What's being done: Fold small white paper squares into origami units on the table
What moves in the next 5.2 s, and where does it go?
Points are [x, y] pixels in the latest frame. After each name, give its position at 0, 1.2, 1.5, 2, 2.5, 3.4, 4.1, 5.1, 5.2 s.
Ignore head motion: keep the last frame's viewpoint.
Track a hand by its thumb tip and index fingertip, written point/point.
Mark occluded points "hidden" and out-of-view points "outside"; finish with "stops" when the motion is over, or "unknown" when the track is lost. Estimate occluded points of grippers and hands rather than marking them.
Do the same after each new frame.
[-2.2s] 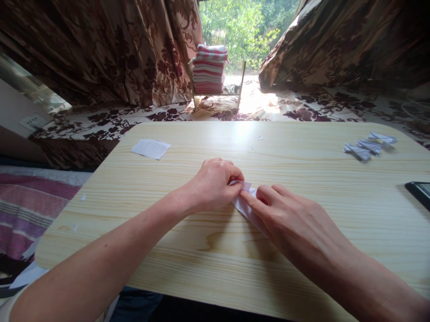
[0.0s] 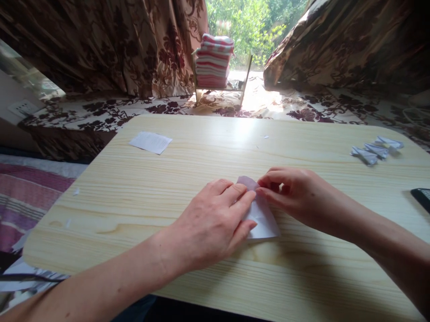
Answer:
creased white paper piece: [259, 213] [260, 215] [260, 215] [261, 216] [259, 217] [258, 209] [260, 213] [254, 175] [256, 168]
left hand: [254, 222]/[254, 198] [257, 224]/[255, 199] [256, 224]/[255, 198] [255, 224]/[255, 198] [254, 222]/[255, 198] [245, 180]/[249, 182] [250, 182]/[251, 189] [248, 160]/[250, 146] [259, 156]/[258, 149]
right hand: [258, 190]/[259, 200] [255, 188]/[250, 189] [257, 190]/[253, 192] [254, 191]/[252, 195] [268, 202]/[259, 202] [273, 202]/[256, 195] [285, 219]/[264, 201] [259, 158]/[254, 148] [264, 147]/[259, 140]

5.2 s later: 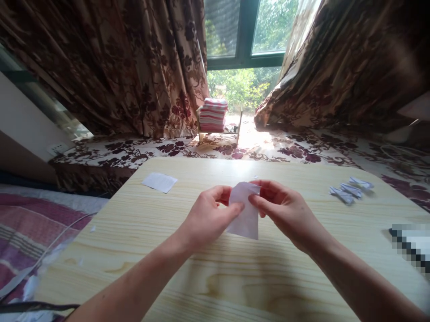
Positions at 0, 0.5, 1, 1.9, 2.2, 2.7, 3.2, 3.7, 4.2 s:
creased white paper piece: [244, 211] [255, 220] [252, 219] [251, 222] [254, 224] [262, 222] [253, 220] [250, 221] [243, 218]
left hand: [244, 203]/[245, 195] [251, 200]/[255, 204] [240, 200]/[244, 202] [249, 206]/[247, 205] [243, 205]/[245, 207] [251, 207]/[249, 213] [248, 205]/[245, 210] [246, 201]/[249, 206] [241, 200]/[248, 204]
right hand: [247, 196]/[246, 188] [257, 196]/[259, 208] [254, 199]/[260, 215] [253, 203]/[255, 218] [255, 205]/[256, 218] [254, 200]/[254, 212] [256, 196]/[248, 205] [249, 205]/[247, 206] [248, 210]/[247, 210]

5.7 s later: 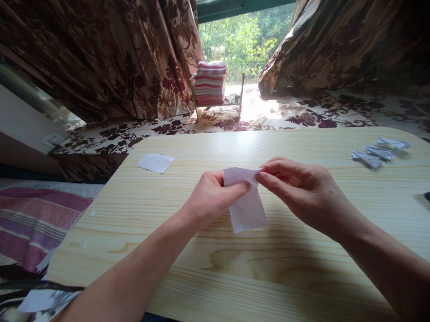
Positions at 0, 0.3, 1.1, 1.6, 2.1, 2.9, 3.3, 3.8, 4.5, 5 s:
creased white paper piece: [245, 200] [241, 197] [247, 200] [249, 201] [248, 199] [248, 187] [248, 188] [249, 190] [237, 176] [248, 163]
left hand: [253, 185]/[254, 189] [250, 183]/[252, 189] [247, 185]/[248, 195] [249, 187]/[252, 194] [248, 186]/[251, 194] [253, 190]/[254, 190] [253, 191]/[253, 192] [255, 191]/[255, 193] [243, 176]/[245, 171] [240, 165]/[238, 166]
right hand: [256, 178]/[255, 185] [253, 179]/[256, 188] [255, 183]/[252, 189] [255, 181]/[255, 187] [256, 181]/[255, 187] [265, 170]/[262, 180] [262, 174]/[260, 179] [263, 174]/[262, 178] [253, 182]/[256, 194] [261, 173]/[260, 182]

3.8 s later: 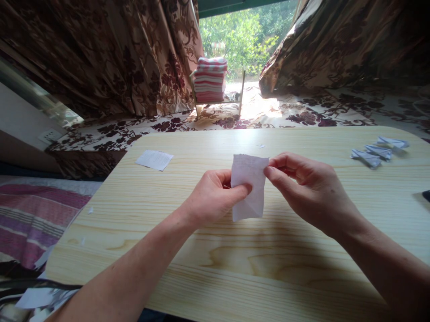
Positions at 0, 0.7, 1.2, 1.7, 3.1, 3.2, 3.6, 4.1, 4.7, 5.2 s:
creased white paper piece: [249, 187] [237, 174] [249, 160] [258, 156] [237, 202] [238, 201] [239, 203] [239, 203] [239, 200] [236, 199]
left hand: [256, 188]/[256, 190] [244, 173]/[245, 168] [240, 162]/[239, 163] [216, 82]/[216, 91] [243, 186]/[252, 185] [242, 185]/[252, 183] [241, 187]/[246, 190] [242, 187]/[243, 191] [243, 187]/[246, 190] [240, 182]/[248, 187]
right hand: [264, 171]/[263, 176] [254, 180]/[256, 192] [261, 170]/[261, 180] [272, 163]/[271, 182] [261, 175]/[263, 178] [259, 178]/[264, 177] [256, 183]/[252, 179] [256, 183]/[248, 175] [256, 180]/[256, 189] [253, 181]/[253, 191]

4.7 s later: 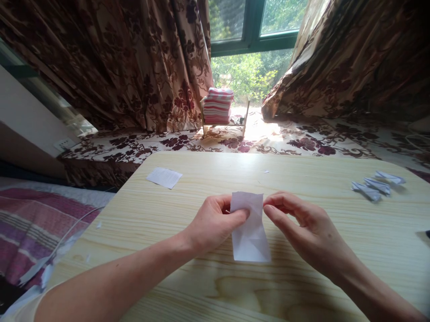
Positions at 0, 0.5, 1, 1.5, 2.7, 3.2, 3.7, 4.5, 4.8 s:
creased white paper piece: [249, 227] [247, 226] [243, 225] [248, 230] [250, 234] [257, 235] [246, 224] [268, 207] [269, 211]
left hand: [253, 215]/[256, 217] [251, 210]/[258, 214] [250, 211]/[255, 219] [255, 212]/[261, 219] [255, 212]/[253, 227] [252, 217]/[257, 224] [250, 201]/[248, 203] [245, 191]/[246, 204] [250, 210]/[245, 219]
right hand: [266, 208]/[265, 217] [263, 210]/[263, 220] [260, 216]/[260, 226] [258, 216]/[257, 224] [260, 217]/[260, 218] [256, 219]/[258, 219] [258, 207]/[254, 210] [281, 194]/[278, 200] [278, 197]/[275, 204]

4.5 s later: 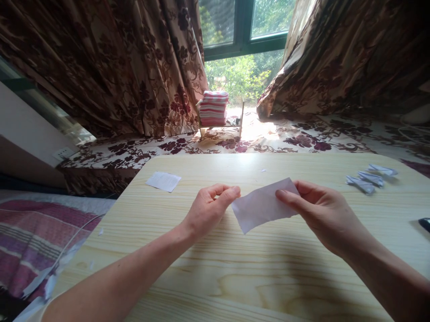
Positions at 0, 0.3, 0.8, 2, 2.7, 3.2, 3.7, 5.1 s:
creased white paper piece: [265, 205] [265, 209] [248, 200] [256, 226] [256, 227] [249, 216] [249, 220] [247, 220]
left hand: [241, 190]/[244, 203] [247, 209]/[243, 218] [247, 193]/[243, 197] [258, 213]/[264, 217] [256, 211]/[262, 220] [248, 201]/[252, 208] [252, 207]/[258, 213] [255, 216]/[259, 218]
right hand: [275, 191]/[274, 198] [273, 194]/[271, 202] [269, 193]/[269, 197] [257, 211]/[254, 209] [260, 214]/[257, 211] [280, 197]/[281, 193] [264, 203]/[266, 212] [263, 208]/[262, 203]

